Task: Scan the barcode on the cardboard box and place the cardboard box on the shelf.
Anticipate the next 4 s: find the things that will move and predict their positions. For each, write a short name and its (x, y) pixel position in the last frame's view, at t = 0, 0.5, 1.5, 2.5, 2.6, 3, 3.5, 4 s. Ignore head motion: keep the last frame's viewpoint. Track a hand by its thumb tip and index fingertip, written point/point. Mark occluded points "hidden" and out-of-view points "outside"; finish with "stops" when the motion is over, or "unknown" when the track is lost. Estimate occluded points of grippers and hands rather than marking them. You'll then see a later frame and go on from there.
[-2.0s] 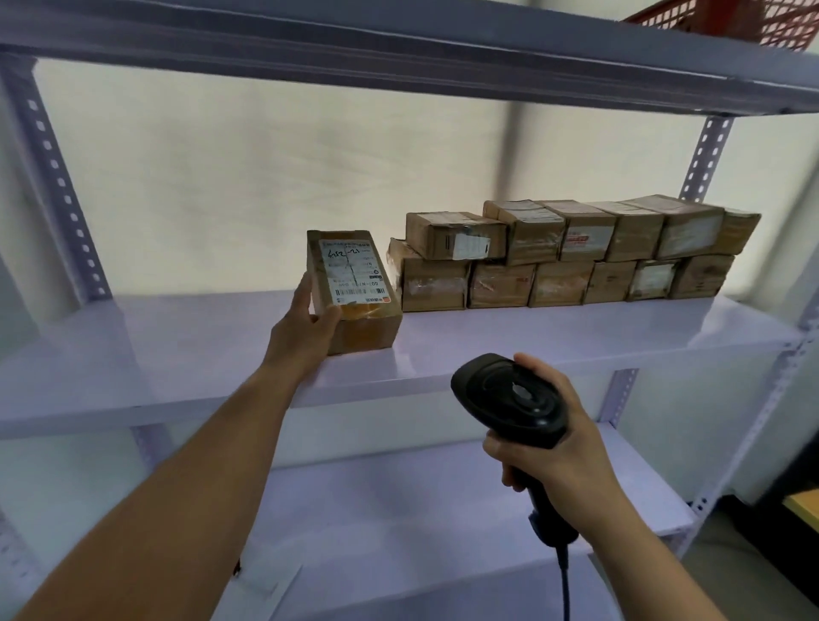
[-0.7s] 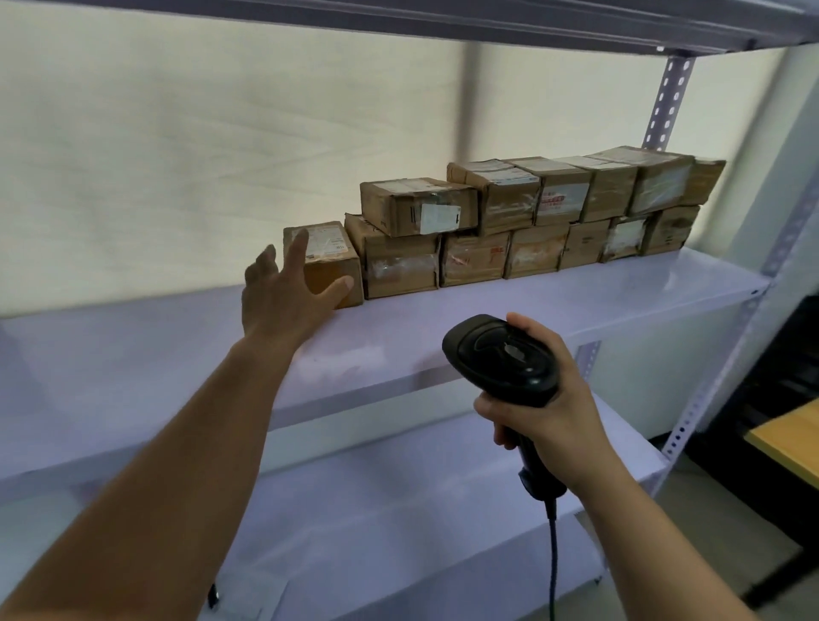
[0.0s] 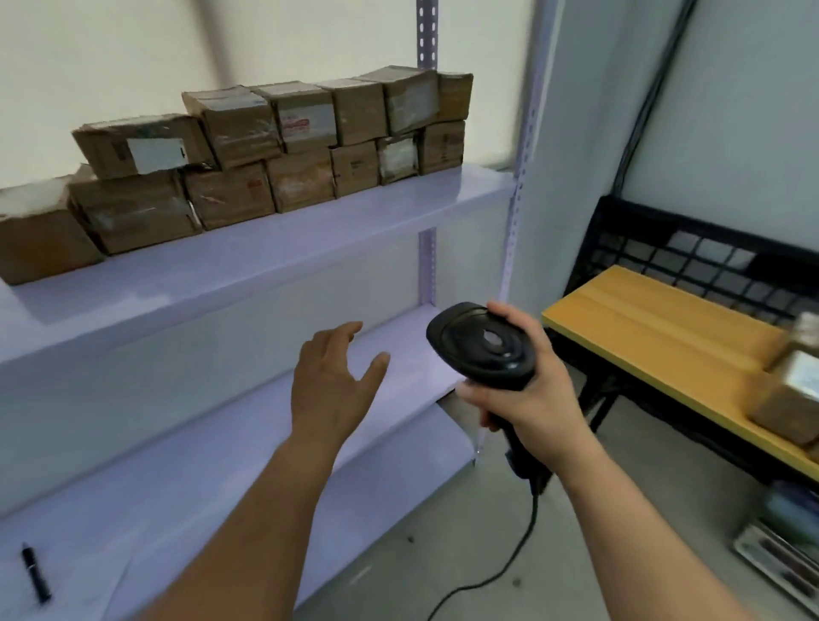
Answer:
black handheld barcode scanner: (485, 352) (786, 419) outside outside outside outside outside outside
cardboard box with white handwritten label: (791, 397) (791, 397) (791, 397) (791, 397) (799, 399) (808, 338) (812, 297) (806, 300)
left hand: (381, 353)/(355, 323) (618, 391)/(590, 357) outside/(794, 334) (817, 374)/(783, 371) (815, 384)/(777, 373) outside/(774, 323) outside/(780, 282) outside/(773, 287)
right hand: (459, 393)/(484, 310) (725, 450)/(797, 367) outside outside outside outside outside outside

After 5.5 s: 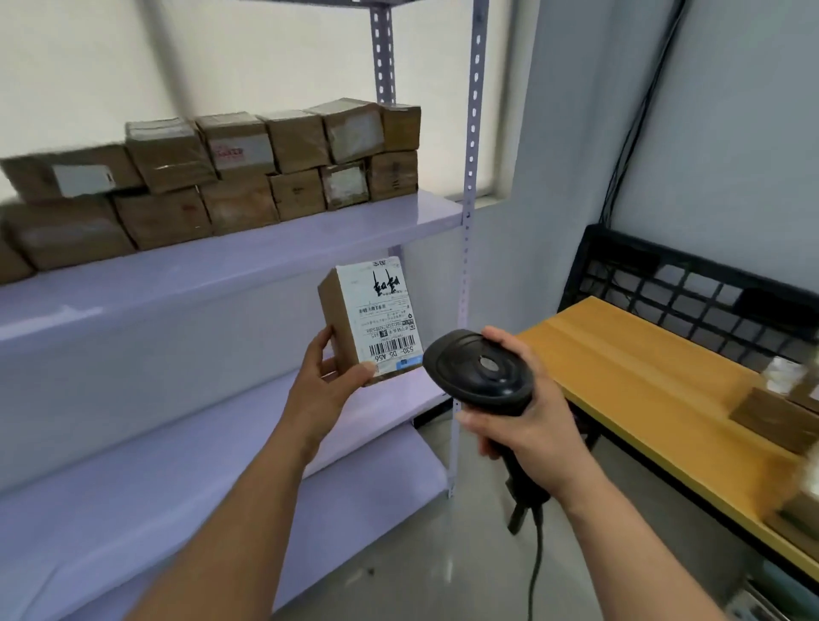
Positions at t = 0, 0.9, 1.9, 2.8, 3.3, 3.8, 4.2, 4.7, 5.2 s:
black handheld barcode scanner: (482, 378) (260, 296) (112, 246) (103, 246) (95, 250) (159, 260) (307, 295) (538, 333) (702, 363)
cardboard box with white handwritten label: (371, 319) (10, 234) outside outside outside outside outside hidden hidden
left hand: (370, 362)/(339, 323) (27, 284)/outside outside outside outside (24, 234)/outside (259, 300)/(236, 278) (475, 338)/(454, 306) (618, 351)/(599, 320)
right hand: (455, 422)/(478, 334) (251, 340)/(242, 256) (111, 286)/(90, 211) (102, 286)/(81, 210) (96, 289)/(69, 212) (154, 302)/(143, 225) (293, 332)/(300, 258) (512, 368)/(539, 296) (662, 389)/(714, 325)

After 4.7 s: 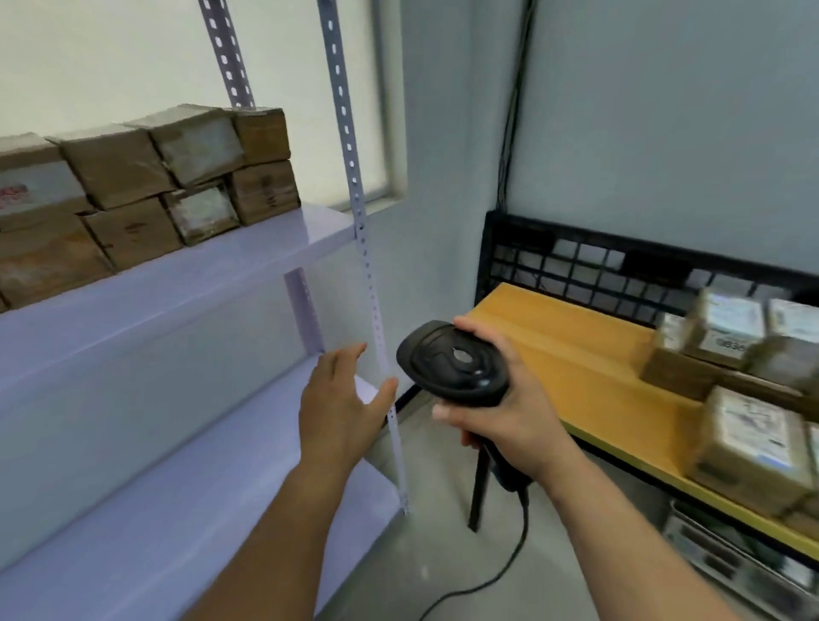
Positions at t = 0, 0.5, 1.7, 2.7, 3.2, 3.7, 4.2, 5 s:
black handheld barcode scanner: (457, 369) (627, 361) (804, 326) outside outside outside (770, 368) (507, 421)
cardboard box labeled 0836: (724, 328) (724, 328) (727, 305) (734, 309) (739, 300) (732, 312) (652, 316) (408, 362)
left hand: (391, 377)/(361, 342) (542, 355)/(518, 322) (721, 295)/(713, 312) (725, 336)/(690, 288) (725, 332)/(687, 280) (713, 345)/(668, 291) (630, 344)/(585, 303) (413, 390)/(383, 340)
right hand: (435, 416)/(450, 326) (594, 396)/(630, 319) (757, 348)/(817, 297) (793, 345)/outside (808, 350)/outside outside (723, 397)/(778, 324) (468, 465)/(509, 370)

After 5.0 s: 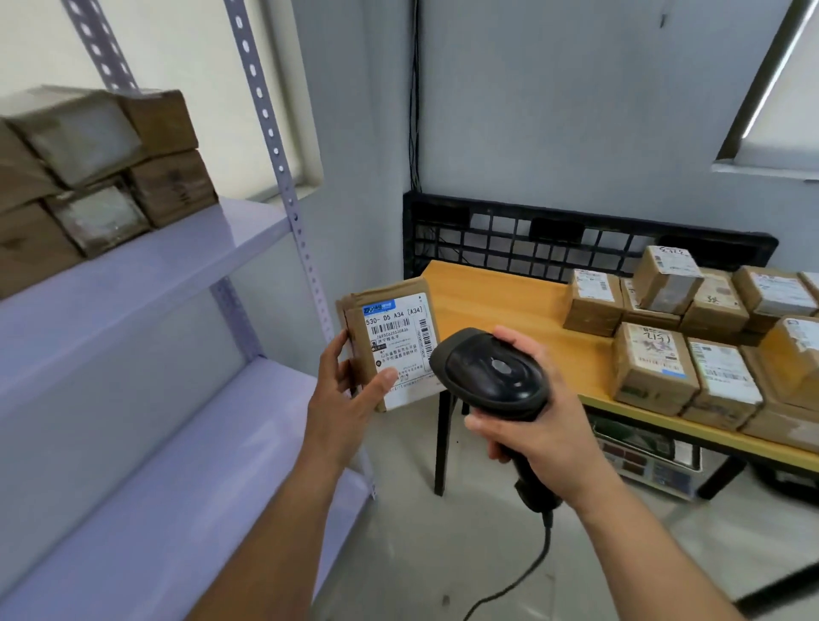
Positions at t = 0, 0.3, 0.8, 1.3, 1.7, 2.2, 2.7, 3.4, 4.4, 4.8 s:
black handheld barcode scanner: (494, 379) (459, 472) outside hidden hidden hidden hidden outside (755, 539) (795, 396)
cardboard box labeled 0836: (392, 344) (328, 433) outside hidden hidden hidden hidden hidden hidden hidden
left hand: (392, 371)/(351, 329) (330, 460)/(276, 410) outside unknown
right hand: (465, 427)/(489, 333) (428, 541)/(448, 416) outside unknown

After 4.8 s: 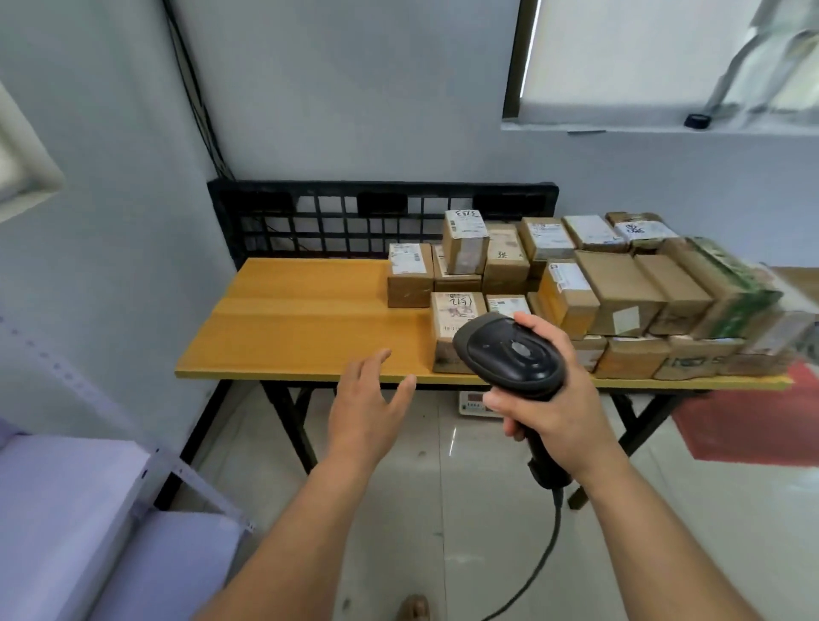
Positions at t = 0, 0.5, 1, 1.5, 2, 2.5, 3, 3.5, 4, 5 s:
black handheld barcode scanner: (513, 362) (505, 294) (499, 316) (499, 335) (502, 316) (537, 340) (533, 387) (441, 433) outside hidden
cardboard box marked 1512: (457, 325) (457, 325) (457, 321) (461, 330) (427, 281) (410, 286) (385, 325) (245, 385) outside hidden
left hand: (408, 372)/(385, 342) (437, 313)/(419, 297) (450, 345)/(417, 316) (464, 374)/(422, 322) (449, 325)/(382, 274) (425, 344)/(351, 275) (419, 383)/(304, 315) (287, 456)/(138, 388) outside unknown
right hand: (486, 400)/(512, 317) (487, 321)/(506, 266) (482, 341)/(499, 292) (484, 357)/(499, 310) (485, 349)/(494, 284) (526, 383)/(523, 302) (522, 441)/(513, 342) (429, 507)/(417, 380) outside unknown

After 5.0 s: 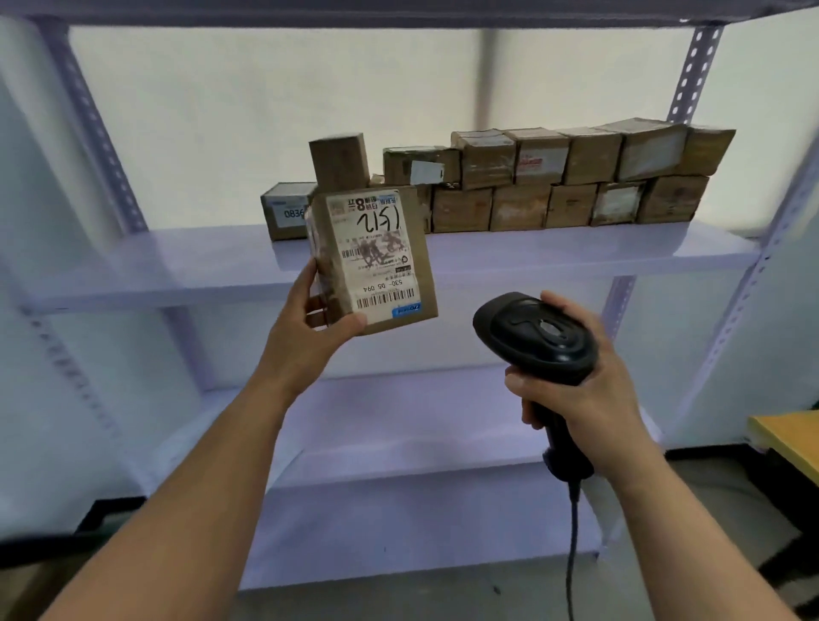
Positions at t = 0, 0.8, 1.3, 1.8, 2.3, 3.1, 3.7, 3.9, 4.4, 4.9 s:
black handheld barcode scanner: (539, 344) (319, 229) (316, 224) (317, 224) (340, 238) (683, 399) outside outside outside outside
cardboard box marked 1512: (374, 259) (195, 196) (225, 208) (235, 205) (210, 191) hidden hidden hidden hidden hidden
left hand: (361, 310)/(322, 254) (173, 201)/(168, 193) (226, 213)/(207, 190) (217, 210)/(219, 189) (243, 206)/(220, 176) (583, 378)/(565, 336) outside outside outside outside
right hand: (509, 384)/(538, 299) (305, 261)/(318, 196) (301, 253)/(316, 195) (304, 253)/(316, 195) (327, 269)/(338, 203) (633, 429)/(700, 353) outside outside outside outside

